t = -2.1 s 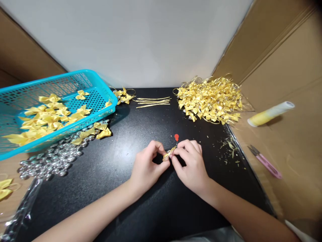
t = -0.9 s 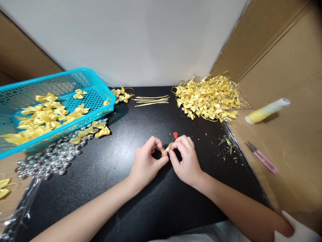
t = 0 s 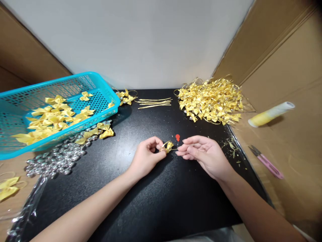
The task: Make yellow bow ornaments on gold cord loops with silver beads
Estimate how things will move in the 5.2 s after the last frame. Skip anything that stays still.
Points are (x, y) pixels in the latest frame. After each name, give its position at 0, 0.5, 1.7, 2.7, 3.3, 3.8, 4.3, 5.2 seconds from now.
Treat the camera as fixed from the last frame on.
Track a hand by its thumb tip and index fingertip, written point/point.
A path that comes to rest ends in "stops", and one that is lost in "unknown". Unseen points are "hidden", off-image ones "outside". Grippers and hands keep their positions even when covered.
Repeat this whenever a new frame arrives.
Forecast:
yellow bow ornament with gold loop: (168, 147) (169, 147) (170, 151) (170, 144) (169, 151) (175, 153) (169, 156) (169, 156)
needle with yellow thread: (176, 150) (188, 145) (188, 145) (186, 142) (177, 148) (171, 147) hidden hidden
left hand: (166, 153)/(162, 151) (167, 154)/(165, 152) (169, 155)/(169, 157) (164, 144)/(162, 134) (165, 139)/(167, 148) (179, 157)/(178, 162) (165, 146)/(165, 156) (168, 152)/(174, 157)
right hand: (185, 148)/(185, 144) (206, 144)/(211, 141) (207, 139)/(209, 140) (202, 138)/(202, 139) (179, 145)/(181, 148) (175, 149)/(173, 151) (174, 152)/(166, 151) (175, 152)/(166, 147)

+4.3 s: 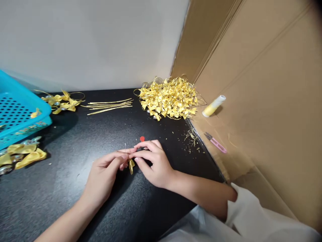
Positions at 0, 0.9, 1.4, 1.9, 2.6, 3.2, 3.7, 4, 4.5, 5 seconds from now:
yellow bow ornament with gold loop: (131, 165) (130, 164) (129, 166) (128, 173) (123, 163) (133, 172) (130, 173) (134, 172) stops
needle with yellow thread: hidden hidden (128, 155) (130, 152) (135, 150) (138, 153) (140, 156) (141, 155) (139, 155) (138, 159)
left hand: (127, 154)/(127, 165) (130, 160)/(137, 163) (132, 162)/(138, 168) (129, 163)/(136, 173) (127, 155)/(131, 149) (144, 167)/(147, 169) (137, 164)/(142, 170) (141, 165)/(146, 169) (140, 166)/(145, 171) (138, 165)/(143, 170)
right hand: (137, 158)/(128, 160) (137, 158)/(124, 155) (133, 160)/(127, 154) (134, 160)/(128, 153) (143, 157)/(137, 156) (142, 162)/(136, 166) (146, 150)/(140, 153) (143, 151)/(139, 154) (136, 157)/(138, 150) (139, 160)/(137, 162)

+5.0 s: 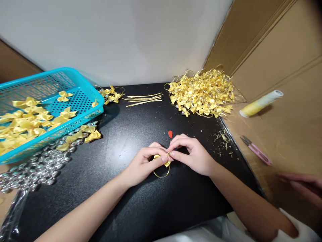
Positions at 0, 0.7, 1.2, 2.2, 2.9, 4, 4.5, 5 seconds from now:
yellow bow ornament with gold loop: (163, 162) (157, 158) (154, 156) (157, 161) (157, 161) (163, 155) stops
needle with yellow thread: (168, 151) (160, 147) (156, 146) (160, 150) (166, 154) (168, 149) stops
left hand: (168, 157)/(172, 163) (160, 151)/(165, 153) (156, 150)/(162, 152) (160, 153)/(165, 153) (160, 153)/(165, 157) (161, 156)/(161, 158) (165, 155)/(168, 153) (164, 156)/(164, 148)
right hand: (169, 153)/(167, 154) (166, 157)/(167, 153) (193, 129)/(189, 127) (168, 156)/(163, 164) (167, 154)/(169, 155) (171, 145)/(175, 147) (167, 150)/(169, 152) (164, 152)/(166, 153)

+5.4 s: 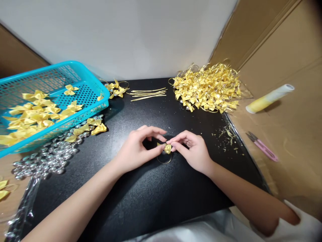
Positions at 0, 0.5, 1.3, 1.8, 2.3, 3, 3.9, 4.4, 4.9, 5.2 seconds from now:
needle with yellow thread: (171, 142) (171, 141) (173, 143) (173, 145) (175, 146) (175, 144) (178, 139) (182, 136) (180, 136) (175, 133)
left hand: (165, 146)/(166, 135) (166, 148)/(168, 137) (169, 154)/(168, 151) (166, 152)/(167, 152) (165, 155)/(164, 143) (166, 150)/(168, 147) (165, 148)/(166, 146) (164, 147)/(165, 147) (165, 151)/(167, 154) (166, 153)/(173, 154)
right hand: (171, 143)/(172, 144) (173, 139)/(177, 139) (173, 149)/(175, 149) (176, 142)/(179, 143) (180, 142)/(182, 143) (182, 141)/(184, 141) (192, 128)/(197, 129) (203, 120)/(205, 122) (193, 120)/(196, 120) (215, 122)/(216, 114)

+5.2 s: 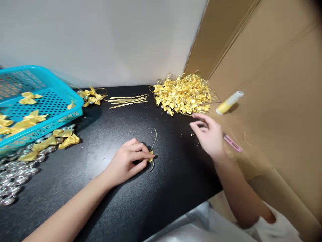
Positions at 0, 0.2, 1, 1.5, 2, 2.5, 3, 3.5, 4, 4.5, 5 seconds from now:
yellow bow ornament with gold loop: (150, 157) (151, 156) (147, 154) (147, 154) (147, 154) (148, 154) (145, 153) (146, 153) (146, 153) (147, 156) (146, 151)
pink thread snips: (231, 142) (227, 137) (176, 164) (164, 155) (163, 153) (168, 153) (224, 138) stops
left hand: (148, 158)/(156, 159) (149, 158)/(156, 157) (150, 158)/(155, 152) (150, 158)/(155, 152) (150, 158)/(155, 152) (150, 159)/(154, 152) (136, 143)/(143, 142) (161, 167)/(168, 161) (140, 156)/(138, 151) (148, 160)/(139, 160) (149, 156)/(143, 164)
right hand: (191, 124)/(192, 117) (215, 136)/(218, 133) (183, 155)/(183, 161) (164, 155)/(163, 157) (162, 152)/(163, 156) (172, 150)/(171, 152) (219, 137)/(222, 133) (156, 146)/(153, 147) (175, 130)/(167, 133) (149, 154)/(149, 154) (153, 149)/(156, 152)

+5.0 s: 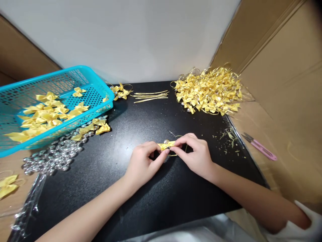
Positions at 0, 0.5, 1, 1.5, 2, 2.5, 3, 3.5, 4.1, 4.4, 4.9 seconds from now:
yellow bow ornament with gold loop: (166, 146) (166, 145) (167, 146) (169, 152) (168, 153) (169, 147) (167, 149) (169, 149) stops
left hand: (167, 151)/(161, 158) (164, 149)/(159, 161) (164, 149)/(159, 153) (171, 154)/(171, 152) (169, 152)/(169, 151) (167, 148)/(166, 143) (170, 152)/(168, 152) (168, 154)/(170, 151) (169, 153)/(170, 152) (168, 152)/(170, 149) (167, 150)/(169, 146)
right hand: (172, 145)/(175, 148) (173, 146)/(179, 155) (174, 148)/(182, 157) (174, 150)/(181, 157) (175, 149)/(180, 155) (175, 149)/(176, 151) (174, 149)/(174, 148) (178, 150)/(174, 153) (180, 146)/(178, 152) (179, 146)/(179, 150) (176, 144)/(173, 148)

